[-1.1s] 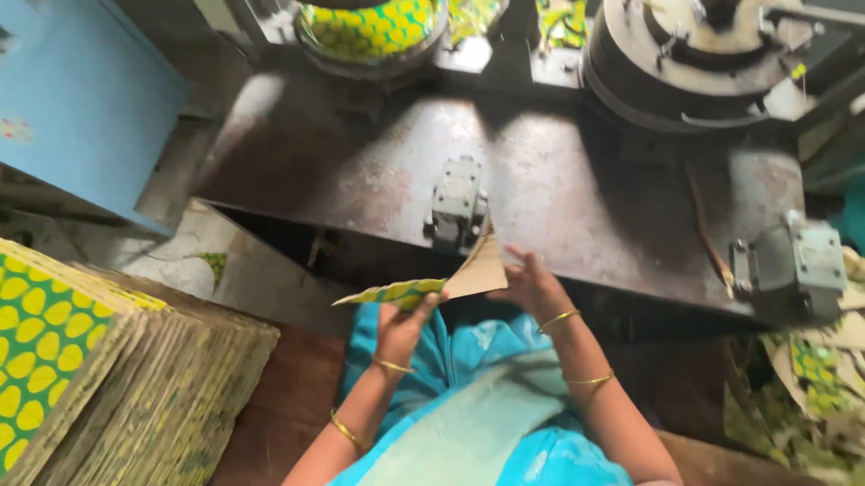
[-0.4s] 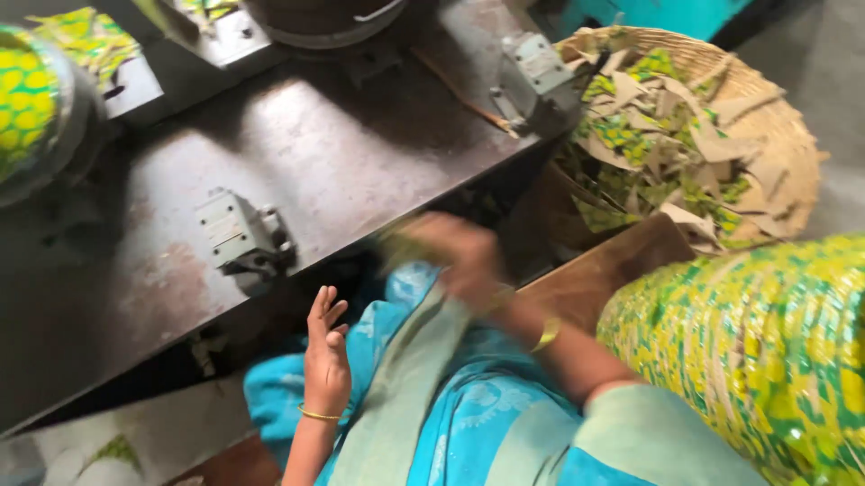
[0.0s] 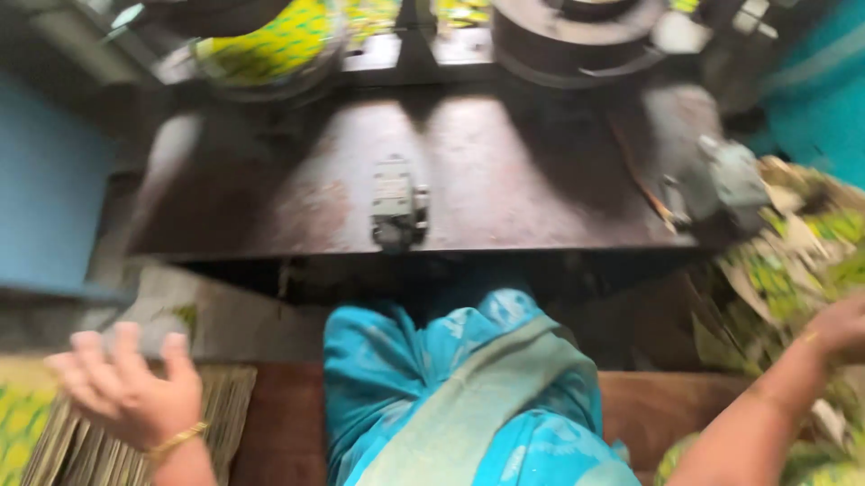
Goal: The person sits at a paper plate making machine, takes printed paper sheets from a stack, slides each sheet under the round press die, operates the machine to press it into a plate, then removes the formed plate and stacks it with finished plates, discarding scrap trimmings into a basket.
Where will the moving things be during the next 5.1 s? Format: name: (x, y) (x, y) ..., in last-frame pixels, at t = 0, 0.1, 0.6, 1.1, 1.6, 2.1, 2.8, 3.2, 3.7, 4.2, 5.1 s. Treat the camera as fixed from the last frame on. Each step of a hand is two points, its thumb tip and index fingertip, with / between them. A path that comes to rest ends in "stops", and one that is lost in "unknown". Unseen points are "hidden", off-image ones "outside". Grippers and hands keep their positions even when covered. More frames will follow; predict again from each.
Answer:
green and yellow leaf-print paper plate: (270, 43) (270, 43) (270, 43) (233, 69) (229, 140) (248, 249) (304, 285) (399, 255) (507, 190) (507, 184) (514, 177)
leaf-print paper corner trimming: hidden hidden hidden hidden hidden hidden (422, 220) (530, 248) (580, 233) (579, 225) (577, 238)
left hand: (179, 349)/(139, 341) (86, 402)/(29, 408) (288, 351)/(268, 347) (294, 361)/(290, 362) (287, 352)/(282, 349) (268, 344)/(269, 339) (219, 339)/(218, 323) (304, 284)/(303, 266) (485, 210)/(475, 165) (498, 226)/(496, 193) (504, 249)/(513, 194)
right hand: (830, 282)/(828, 293) (723, 246)/(722, 243) (281, 177)/(276, 153) (237, 127)/(232, 86) (227, 216)/(228, 210) (303, 274)/(298, 267) (406, 228)/(404, 188) (513, 202)/(506, 205) (590, 187)/(589, 190) (585, 214)/(580, 224) (613, 230)/(579, 216)

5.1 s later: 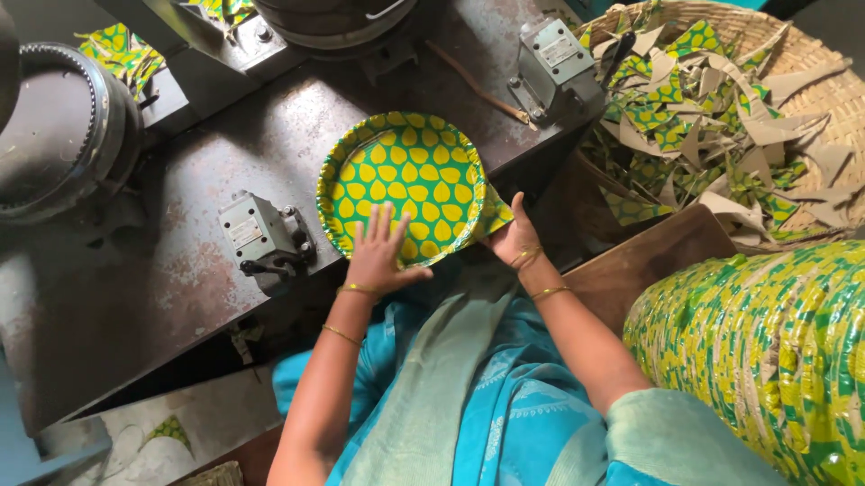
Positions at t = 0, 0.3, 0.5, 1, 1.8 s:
green and yellow leaf-print paper plate: (401, 189) (405, 190) (406, 193) (387, 189) (427, 204)
leaf-print paper corner trimming: (493, 215) (494, 221) (497, 222) (610, 209) hidden
left hand: (429, 273)/(407, 215) (415, 275)/(424, 232) (413, 276)/(423, 235) (402, 270)/(405, 241) (374, 271)/(367, 259)
right hand: (521, 192)/(484, 191) (492, 201)/(481, 191) (492, 213)/(484, 198) (592, 192)/(634, 186) (489, 249)/(474, 240)

